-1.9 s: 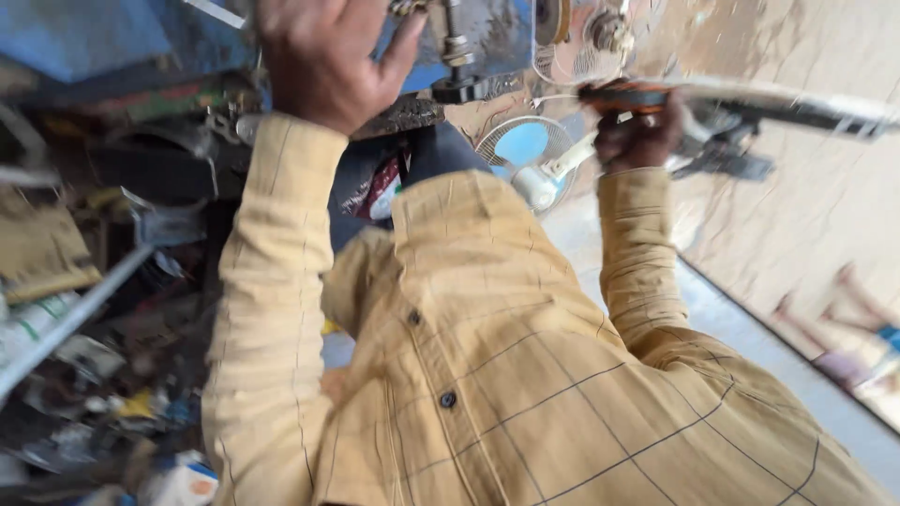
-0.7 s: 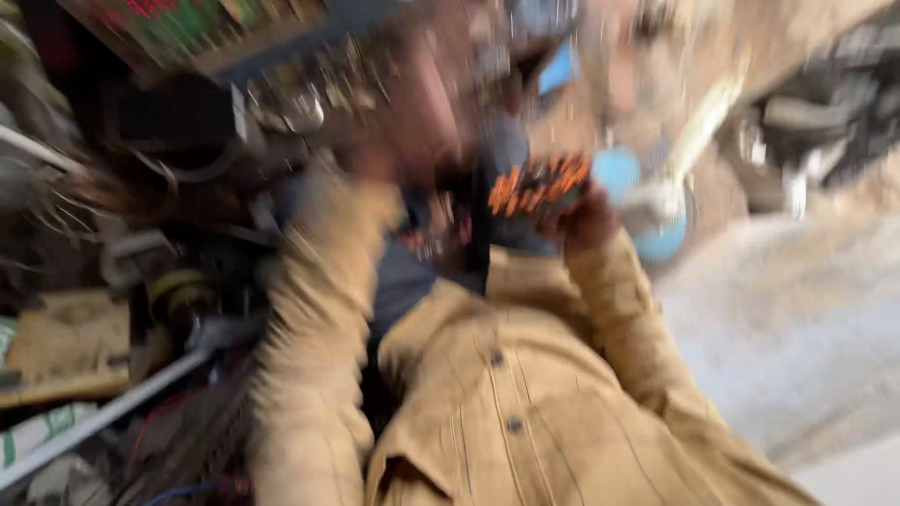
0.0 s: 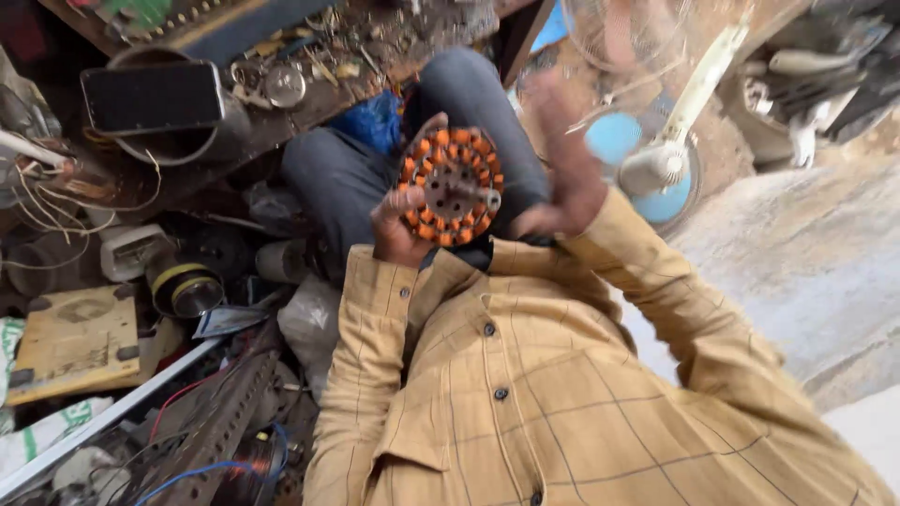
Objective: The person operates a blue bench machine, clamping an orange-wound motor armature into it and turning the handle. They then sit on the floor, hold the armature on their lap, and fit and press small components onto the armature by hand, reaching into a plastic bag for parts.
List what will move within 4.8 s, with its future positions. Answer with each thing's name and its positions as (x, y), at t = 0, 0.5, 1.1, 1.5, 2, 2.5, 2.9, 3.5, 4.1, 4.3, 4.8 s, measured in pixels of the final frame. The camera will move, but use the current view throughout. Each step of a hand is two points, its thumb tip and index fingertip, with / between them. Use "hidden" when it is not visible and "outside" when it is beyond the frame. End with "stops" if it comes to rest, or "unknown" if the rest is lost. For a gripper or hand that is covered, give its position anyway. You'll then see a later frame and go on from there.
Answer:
orange-wound motor armature: (450, 187) (442, 205) (458, 238) (458, 245) (463, 252) (437, 164) (497, 208) (504, 218) (488, 150) (471, 150) (476, 151)
left hand: (411, 198)/(439, 132) (368, 195)/(419, 164) (411, 255)/(399, 228) (434, 264)/(450, 235) (448, 260)/(456, 246) (397, 167)/(403, 138) (467, 159)/(487, 147) (503, 229)/(492, 212) (486, 162)/(467, 142) (453, 153)/(422, 123) (342, 309)/(339, 299)
right hand: (524, 198)/(545, 92) (500, 218)/(506, 162) (468, 244)/(458, 219) (484, 238)/(467, 224) (481, 253)/(470, 238) (480, 191)/(472, 148) (503, 220)/(494, 185) (520, 226)/(508, 211) (492, 161)/(487, 138) (488, 155)/(484, 136) (489, 134)/(483, 116)

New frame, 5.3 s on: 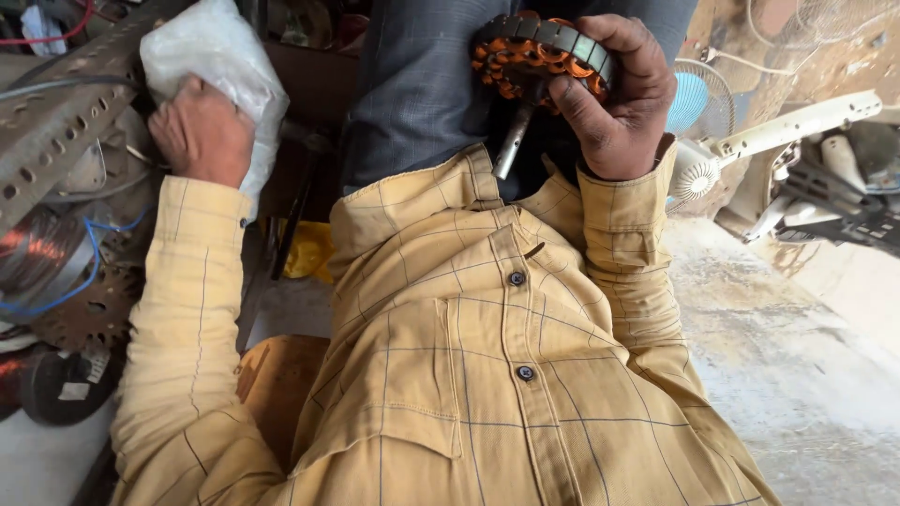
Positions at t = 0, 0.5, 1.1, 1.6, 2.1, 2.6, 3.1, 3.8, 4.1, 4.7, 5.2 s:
orange-wound motor armature: (541, 59) (520, 67) (522, 61) (532, 54) (495, 149) (492, 156) (489, 169) (499, 172) (500, 169) (517, 203) (501, 156)
small white insulation piece: hidden hidden hidden hidden (442, 149) (495, 162) (489, 178) (499, 180) (508, 172) hidden hidden
left hand: (232, 96)/(219, 96) (195, 105)/(202, 100) (306, 115)/(305, 107) (322, 109)/(316, 103) (435, 162)/(443, 136) (477, 166)/(493, 156) (463, 182)/(490, 179) (501, 196)/(517, 148) (506, 165)/(518, 131) (501, 226)/(506, 199) (481, 165)/(506, 155)
right hand: (558, 84)/(586, 29) (525, 95)/(552, 40) (526, 82)/(552, 26) (558, 56)/outside (511, 167)/(520, 122) (509, 177)/(511, 147) (497, 188)/(508, 166) (495, 196)/(512, 167) (501, 188)/(514, 167) (506, 234)/(539, 194) (491, 180)/(506, 139)

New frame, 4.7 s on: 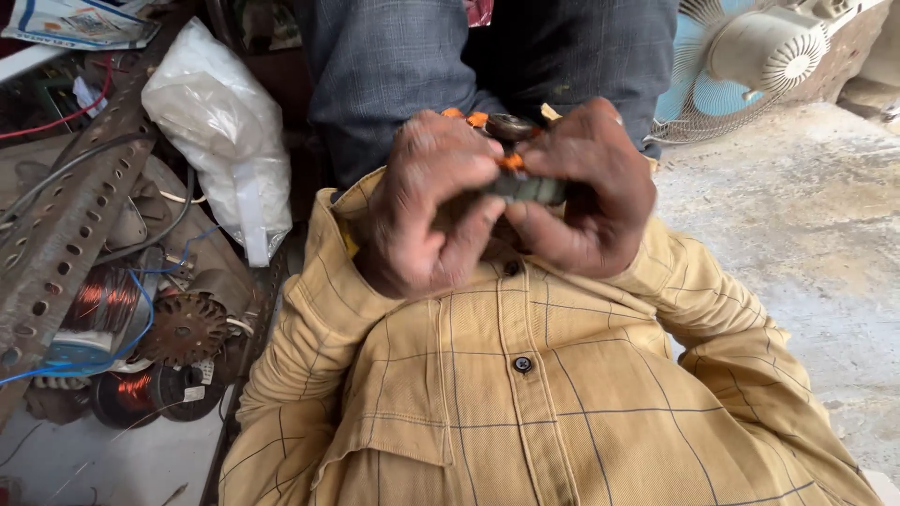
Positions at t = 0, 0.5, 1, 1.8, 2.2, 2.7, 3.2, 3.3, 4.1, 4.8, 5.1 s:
orange-wound motor armature: (509, 171) (489, 116) (488, 117) (494, 102) (502, 89) (494, 96) (484, 93) (485, 89) (478, 108) (465, 87) (466, 92)
left hand: (497, 201)/(485, 175) (469, 132)/(489, 115) (478, 132)/(477, 91) (274, 91)/(239, 50) (230, 122)/(232, 118) (225, 119)/(223, 115) (206, 108)/(194, 99) (270, 104)/(263, 108) (490, 151)/(496, 144) unknown
right hand: (508, 206)/(533, 156) (487, 144)/(491, 92) (519, 143)/(498, 96) (533, 113)/(532, 77) (548, 87)/(549, 46) (524, 111)/(532, 55) (507, 109)/(513, 55) (507, 104)/(513, 51) (477, 138)/(485, 80) (483, 101)/(486, 49) (484, 105)/(489, 50)

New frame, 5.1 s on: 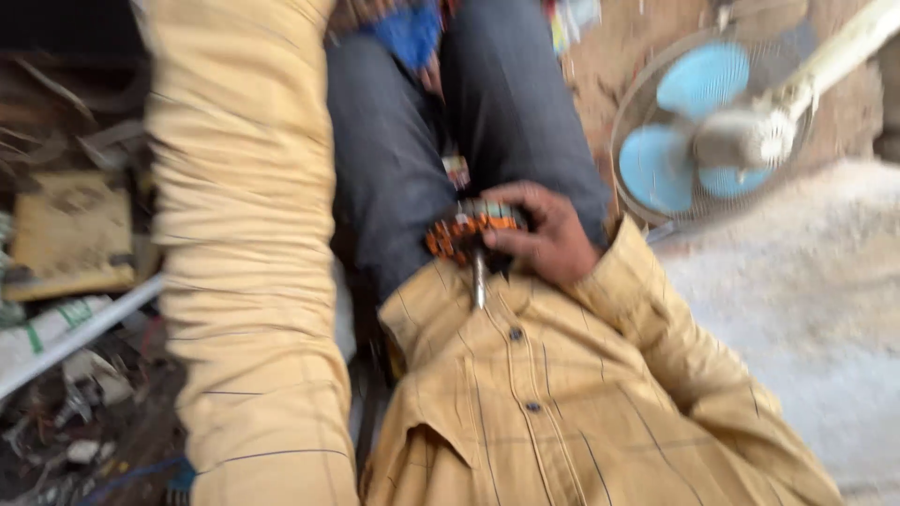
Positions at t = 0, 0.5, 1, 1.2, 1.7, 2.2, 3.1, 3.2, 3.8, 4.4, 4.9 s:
orange-wound motor armature: (475, 232) (482, 246) (491, 243) (489, 243) (486, 242) (512, 237) (476, 238) (478, 237) (499, 218) (481, 235) (476, 242)
thin pale stick tool: hidden hidden (473, 244) (477, 242) (500, 240) hidden hidden hidden hidden hidden hidden
right hand: (491, 239)/(487, 201) (501, 263)/(496, 228) (501, 263)/(495, 226) (498, 263)/(492, 224) (493, 259)/(492, 221) (505, 245)/(492, 222) (505, 241)/(493, 219) (503, 236)/(491, 215) (508, 229)/(495, 209) (514, 237)/(506, 215) (494, 256)/(487, 230)

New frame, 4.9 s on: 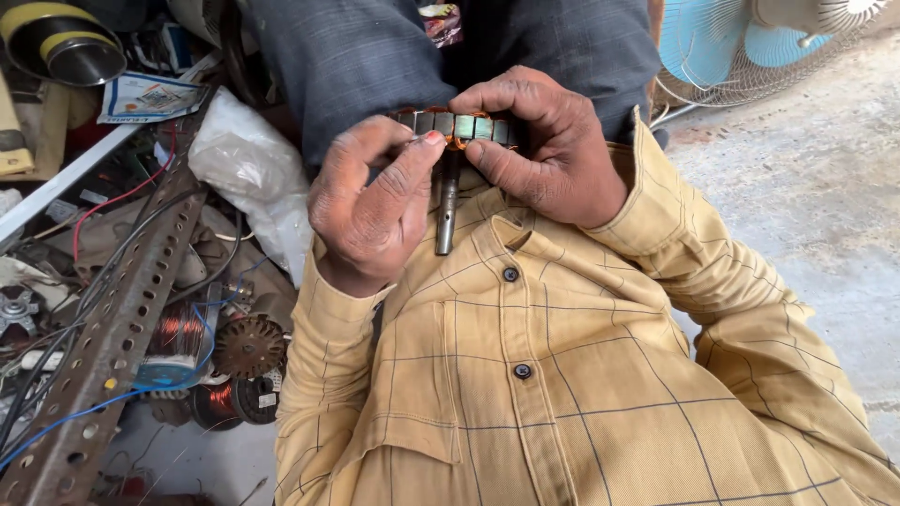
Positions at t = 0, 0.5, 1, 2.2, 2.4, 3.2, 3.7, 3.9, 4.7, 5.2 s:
orange-wound motor armature: (453, 132) (450, 128) (447, 130) (446, 173) (446, 182) (472, 118) (478, 126) (479, 129) (469, 113) (480, 110)
small white insulation piece: hidden (449, 146) (450, 141) (438, 176) hidden hidden hidden hidden hidden hidden
left hand: (429, 146)/(434, 134) (436, 163)/(441, 156) (445, 165)/(447, 146) (435, 189)/(417, 165) (445, 236)/(419, 217) (434, 137)/(445, 129) (441, 148)/(458, 141) (448, 150)/(463, 143) unknown
right hand: (477, 153)/(468, 115) (472, 149)/(471, 117) (468, 148)/(471, 119) (455, 202)/(452, 141) (481, 233)/(465, 182) (470, 149)/(468, 88) (492, 146)/(487, 110) (495, 149)/(492, 117) (500, 94)/(480, 58) (514, 85)/(499, 47)

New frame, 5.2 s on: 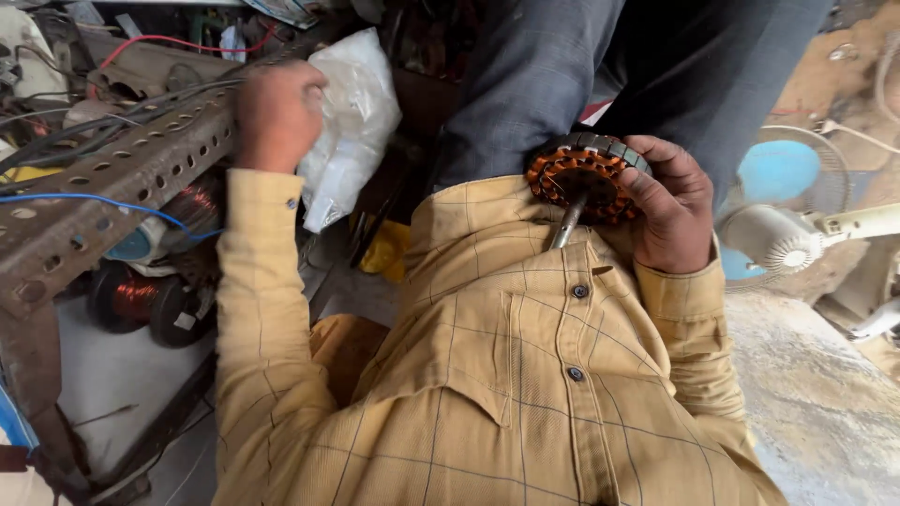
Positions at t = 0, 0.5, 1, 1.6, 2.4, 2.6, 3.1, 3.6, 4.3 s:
small white insulation piece: hidden hidden hidden hidden (522, 147) (576, 169) (599, 178) (600, 191) (598, 191)
left hand: (328, 88)/(330, 82) (362, 85)/(356, 82) (350, 71)/(346, 62) (343, 80)/(343, 63) (502, 155)/(509, 134) (554, 170)/(567, 159) (582, 182)/(602, 174) (570, 193)/(598, 190) (600, 197)/(623, 150)
right hand: (625, 174)/(631, 144) (609, 160)/(607, 134) (606, 155)/(609, 125) (606, 154)/(607, 125) (603, 180)/(596, 162) (601, 194)/(606, 162) (597, 201)/(608, 169) (593, 206)/(606, 184) (592, 205)/(610, 178)

